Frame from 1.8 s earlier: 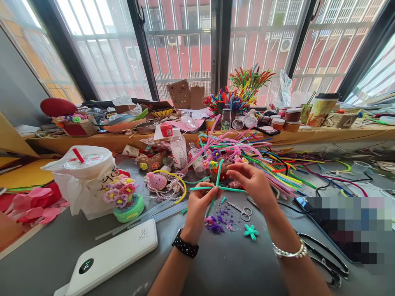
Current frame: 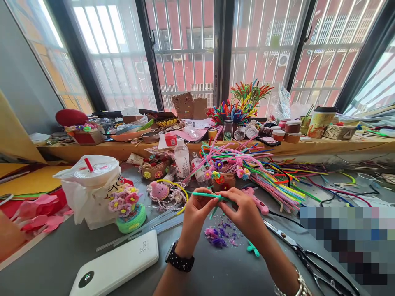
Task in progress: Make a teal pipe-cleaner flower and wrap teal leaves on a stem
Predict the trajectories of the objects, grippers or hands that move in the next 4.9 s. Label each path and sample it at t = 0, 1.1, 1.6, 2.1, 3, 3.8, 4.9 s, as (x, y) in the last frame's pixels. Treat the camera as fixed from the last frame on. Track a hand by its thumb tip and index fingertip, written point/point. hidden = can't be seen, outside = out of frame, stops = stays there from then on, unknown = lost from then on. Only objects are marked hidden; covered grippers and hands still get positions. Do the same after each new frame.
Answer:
teal pipe-cleaner flower in progress: (220, 197) (222, 197) (221, 206) (222, 202) (223, 197) (218, 197) (216, 196)
left hand: (218, 200)/(211, 195) (222, 206)/(221, 201) (222, 205)/(222, 206) (222, 204)/(222, 200) (225, 208)/(223, 204) (219, 201)/(220, 192) (215, 200)/(216, 191)
right hand: (220, 203)/(214, 196) (222, 200)/(220, 203) (219, 208)/(218, 212) (219, 203)/(218, 209) (224, 196)/(220, 202) (222, 202)/(215, 200) (220, 207)/(216, 208)

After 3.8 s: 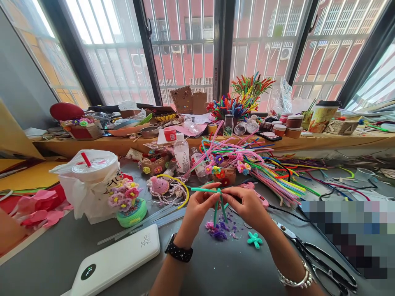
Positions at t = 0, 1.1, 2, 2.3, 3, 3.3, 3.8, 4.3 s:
left hand: (220, 195)/(220, 186) (216, 194)/(216, 185) (222, 198)/(222, 192) (222, 198)/(222, 195) (213, 191)/(215, 188) (213, 191)/(215, 188) (216, 194)/(217, 193) (221, 201)/(221, 198)
right hand: (223, 196)/(215, 195) (221, 201)/(217, 203) (224, 197)/(227, 197) (225, 194)/(227, 197) (222, 199)/(221, 198) (221, 206)/(215, 203) (223, 207)/(213, 206) (227, 204)/(225, 207)

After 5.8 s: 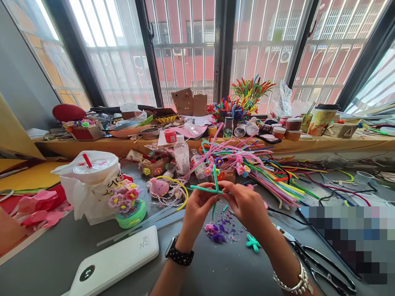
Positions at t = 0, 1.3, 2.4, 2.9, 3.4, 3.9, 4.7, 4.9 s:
teal pipe-cleaner flower in progress: (218, 192) (216, 193) (215, 194) (217, 193) (227, 189) (229, 186) (217, 193) (218, 193)
left hand: (218, 197)/(212, 187) (217, 198)/(211, 184) (217, 197)/(210, 186) (220, 202)/(213, 190) (214, 195)/(210, 190) (200, 188)/(192, 189) (201, 189)/(207, 185) (201, 187)/(206, 187)
right hand: (225, 194)/(218, 185) (222, 193)/(216, 190) (221, 194)/(214, 194) (222, 191)/(220, 196) (230, 186)/(229, 191) (232, 183)/(230, 188) (217, 192)/(217, 198) (219, 190)/(219, 196)

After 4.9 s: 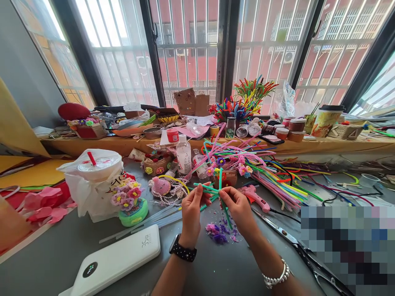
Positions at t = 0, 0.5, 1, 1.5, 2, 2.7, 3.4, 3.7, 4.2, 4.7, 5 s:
teal pipe-cleaner flower in progress: (220, 192) (223, 191) (220, 195) (223, 193) (225, 196) (222, 200) (216, 207) (216, 210) (226, 193) (225, 191) (230, 189)
left hand: (203, 187)/(208, 187) (208, 188)/(208, 188) (208, 195)/(209, 194) (219, 201)/(220, 202) (223, 206)/(224, 205) (220, 201)/(224, 199) (218, 201)/(211, 193) (219, 209)/(213, 198) (220, 194)/(222, 197) (219, 194)/(219, 192) (230, 200)/(229, 193)
right hand: (221, 190)/(221, 195) (224, 190)/(223, 194) (223, 194)/(223, 200) (226, 190)/(225, 195) (225, 192)/(226, 202) (223, 195)/(223, 203) (216, 208)/(223, 206) (213, 217)/(216, 217) (226, 191)/(228, 194) (229, 189)/(228, 190) (232, 188)/(233, 189)

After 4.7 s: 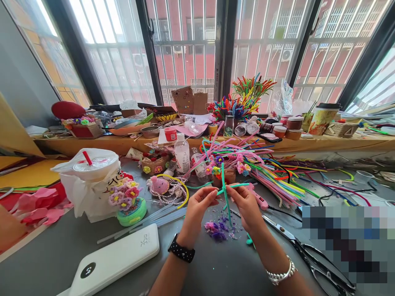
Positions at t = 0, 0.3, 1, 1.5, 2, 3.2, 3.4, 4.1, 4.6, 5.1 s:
teal pipe-cleaner flower in progress: (224, 189) (228, 188) (218, 190) (221, 193) (220, 199) (228, 209) (227, 211) (228, 206) (231, 198) (228, 197)
left hand: (217, 192)/(217, 191) (229, 199)/(227, 191) (218, 192)/(220, 190) (221, 194)/(222, 193) (223, 198)/(224, 204) (234, 219)/(231, 225) (234, 228)/(232, 233) (228, 218)/(226, 216) (231, 201)/(229, 198) (229, 199)/(231, 198)
right hand: (227, 188)/(227, 189) (231, 186)/(231, 187) (224, 193)/(221, 193) (226, 197)/(223, 198) (226, 209)/(218, 207) (228, 207)/(238, 212) (228, 214)/(236, 218) (222, 208)/(228, 210) (235, 192)/(237, 196) (233, 196)/(232, 199)

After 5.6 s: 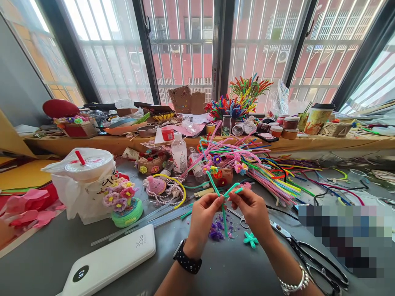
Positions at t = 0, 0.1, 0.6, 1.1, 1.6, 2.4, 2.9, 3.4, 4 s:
teal pipe-cleaner flower in progress: (223, 197) (223, 198) (222, 196) (216, 198) (221, 189) (221, 197) (227, 203) (229, 204) (232, 199)
left hand: (225, 198)/(225, 200) (226, 198)/(226, 200) (224, 197)/(224, 198) (217, 195)/(216, 193) (210, 194)/(210, 193) (222, 196)/(224, 203) (225, 203)/(227, 218) (228, 209)/(233, 218) (222, 203)/(225, 206)
right hand: (231, 195)/(230, 201) (230, 195)/(229, 200) (230, 195)/(230, 198) (223, 207)/(223, 215) (225, 204)/(226, 208) (231, 196)/(228, 197) (227, 203)/(226, 203) (228, 206)/(228, 207) (233, 198)/(233, 204)

